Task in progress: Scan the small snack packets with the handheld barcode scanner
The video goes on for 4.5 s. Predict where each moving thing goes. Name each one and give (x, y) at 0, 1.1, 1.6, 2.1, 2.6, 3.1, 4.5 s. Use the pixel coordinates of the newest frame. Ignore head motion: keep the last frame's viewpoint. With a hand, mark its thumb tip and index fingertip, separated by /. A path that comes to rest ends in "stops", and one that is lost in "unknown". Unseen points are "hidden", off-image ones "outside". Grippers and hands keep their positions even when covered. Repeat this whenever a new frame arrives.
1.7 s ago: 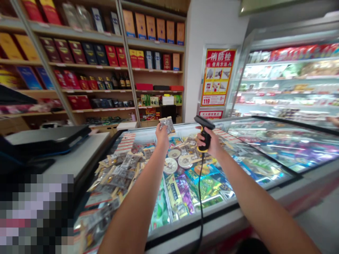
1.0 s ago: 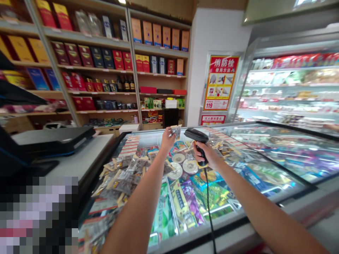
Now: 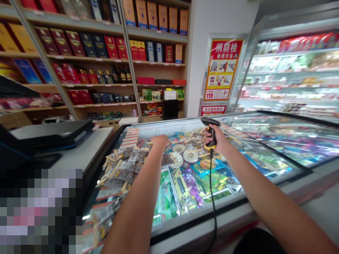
black and yellow barcode scanner: (211, 130) (203, 133) (200, 133) (201, 133) (222, 126) (221, 127) (201, 133)
small clear and tan snack packet: hidden (183, 130) (178, 128) (177, 128) (171, 134) (165, 139) hidden
left hand: (170, 144)/(167, 140) (184, 135)/(182, 124) (180, 133)/(176, 121) (179, 133)/(177, 126) (171, 139)/(164, 132) (201, 152)/(195, 144) (180, 130)/(176, 125)
right hand: (207, 125)/(208, 130) (199, 132)/(201, 137) (197, 134)/(198, 139) (198, 134)/(200, 139) (217, 120)/(218, 126) (218, 121)/(219, 126) (197, 137)/(202, 141)

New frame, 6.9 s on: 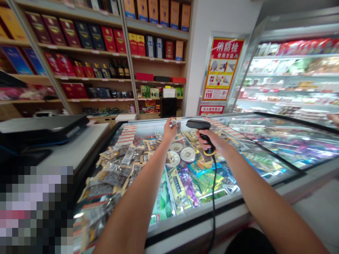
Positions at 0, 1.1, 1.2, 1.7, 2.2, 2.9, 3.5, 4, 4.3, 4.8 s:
black and yellow barcode scanner: (202, 131) (212, 127) (209, 128) (197, 135) (201, 132) (221, 124) (214, 126) (196, 138) (195, 141) (195, 144)
small clear and tan snack packet: hidden (190, 137) (181, 133) (172, 126) (167, 131) (165, 139) hidden hidden hidden hidden
small clear and tan snack packet: hidden hidden hidden hidden (195, 140) (203, 146) (191, 135) (172, 141) (172, 146) (173, 151)
left hand: (175, 126)/(176, 119) (190, 137)/(189, 134) (179, 128)/(181, 128) (163, 118)/(167, 119) (161, 123)/(163, 122) (204, 154)/(209, 152) (184, 132)/(185, 129) (164, 136)/(167, 136) stops
right hand: (199, 132)/(199, 137) (206, 124)/(207, 128) (204, 127)/(204, 131) (192, 140)/(199, 143) (197, 133)/(199, 136) (220, 119)/(219, 123) (210, 123)/(209, 128) (194, 143)/(195, 146) (195, 146)/(197, 150) (194, 147)/(196, 151)

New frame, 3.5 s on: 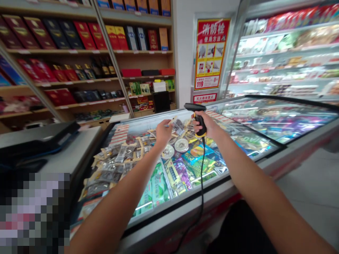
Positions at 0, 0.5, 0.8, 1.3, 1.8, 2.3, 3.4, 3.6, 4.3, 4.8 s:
black and yellow barcode scanner: (198, 116) (181, 129) (181, 132) (182, 135) (187, 127) (220, 114) (200, 118) (184, 126) (172, 137) (174, 135)
small clear and tan snack packet: (179, 127) (162, 135) (162, 140) (164, 144) (165, 145) hidden hidden hidden hidden hidden
small clear and tan snack packet: hidden hidden hidden hidden hidden hidden (156, 130) (148, 135) stops
left hand: (173, 125)/(173, 122) (154, 132)/(157, 131) (153, 133)/(156, 133) (153, 133)/(156, 133) (154, 135)/(158, 134) (187, 134)/(182, 132) (149, 127)/(150, 126) (138, 130)/(140, 131) (141, 131)/(145, 135) (142, 131)/(146, 134)
right hand: (193, 113)/(194, 118) (180, 134)/(182, 137) (180, 137)/(184, 140) (181, 138)/(184, 141) (185, 127)/(187, 131) (222, 109)/(222, 113) (196, 114)/(197, 118) (181, 127)/(182, 130) (171, 143)/(174, 146) (172, 141)/(176, 143)

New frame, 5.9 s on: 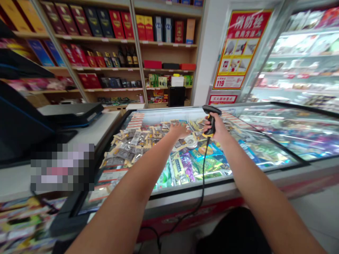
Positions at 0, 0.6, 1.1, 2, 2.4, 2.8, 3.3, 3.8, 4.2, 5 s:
black and yellow barcode scanner: (211, 117) (214, 116) (213, 113) (185, 132) (199, 117) (240, 114) (252, 115) (244, 114) (217, 126) (215, 127)
small clear and tan snack packet: hidden hidden (196, 132) (162, 129) (158, 128) hidden hidden hidden hidden hidden
small clear and tan snack packet: hidden hidden hidden hidden hidden hidden (206, 135) (199, 133) (177, 126) (176, 126)
left hand: (193, 130)/(187, 125) (181, 133)/(179, 128) (195, 138)/(196, 130) (151, 131)/(158, 122) (155, 134)/(151, 127) (180, 135)/(173, 128) (213, 134)/(198, 129) (200, 140)/(194, 132) (178, 131)/(177, 128) (177, 132)/(175, 126)
right hand: (209, 114)/(208, 118) (212, 112)/(211, 116) (212, 110)/(208, 115) (189, 142)/(189, 141) (195, 124)/(199, 128) (241, 108)/(238, 113) (255, 110)/(250, 115) (243, 109)/(239, 114) (217, 126)/(214, 134) (214, 127)/(212, 135)

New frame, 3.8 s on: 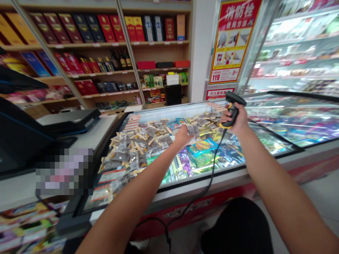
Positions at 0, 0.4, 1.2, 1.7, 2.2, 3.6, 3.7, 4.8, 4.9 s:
black and yellow barcode scanner: (234, 107) (207, 121) (206, 122) (223, 114) (220, 114) (191, 124) (183, 127) (243, 110) (247, 112)
small clear and tan snack packet: (193, 129) (171, 125) (171, 124) hidden hidden hidden hidden hidden hidden
small clear and tan snack packet: hidden hidden hidden hidden (207, 126) (153, 127) (150, 126) hidden hidden
left hand: (194, 136)/(188, 129) (173, 129)/(171, 126) (172, 130)/(169, 124) (178, 132)/(178, 127) (209, 127)/(203, 123) (146, 120)/(155, 117) (143, 121)/(153, 118) (159, 129)/(154, 122) (173, 130)/(171, 124)
right hand: (232, 102)/(229, 107) (207, 122)/(205, 129) (204, 123)/(204, 130) (220, 108)/(220, 113) (217, 111)/(217, 115) (190, 124)/(190, 130) (182, 129)/(185, 135) (239, 105)/(237, 109) (249, 108)/(247, 111)

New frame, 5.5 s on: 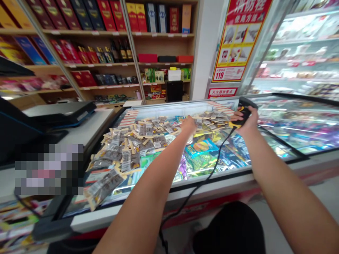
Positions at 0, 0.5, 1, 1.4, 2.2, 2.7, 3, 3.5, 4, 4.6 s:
black and yellow barcode scanner: (245, 110) (224, 115) (214, 121) (225, 112) (238, 109) (218, 114) (214, 117) (217, 114) (241, 109) hidden
small clear and tan snack packet: (196, 122) (176, 111) (171, 115) hidden hidden hidden hidden hidden hidden hidden
small clear and tan snack packet: hidden hidden hidden hidden (212, 114) (183, 104) (180, 102) (179, 102) hidden hidden
left hand: (196, 126)/(191, 119) (175, 114)/(175, 112) (170, 117)/(171, 118) (168, 123)/(163, 115) (213, 115)/(209, 113) (187, 109)/(183, 105) (184, 108)/(178, 105) (180, 110)/(179, 104) (182, 120)/(180, 116) (216, 121)/(209, 118)
right hand: (247, 107)/(242, 109) (223, 114)/(219, 119) (212, 125)/(214, 129) (222, 111)/(221, 115) (238, 102)/(235, 109) (216, 115)/(215, 118) (210, 121)/(213, 125) (213, 117)/(215, 121) (238, 105)/(237, 109) unknown

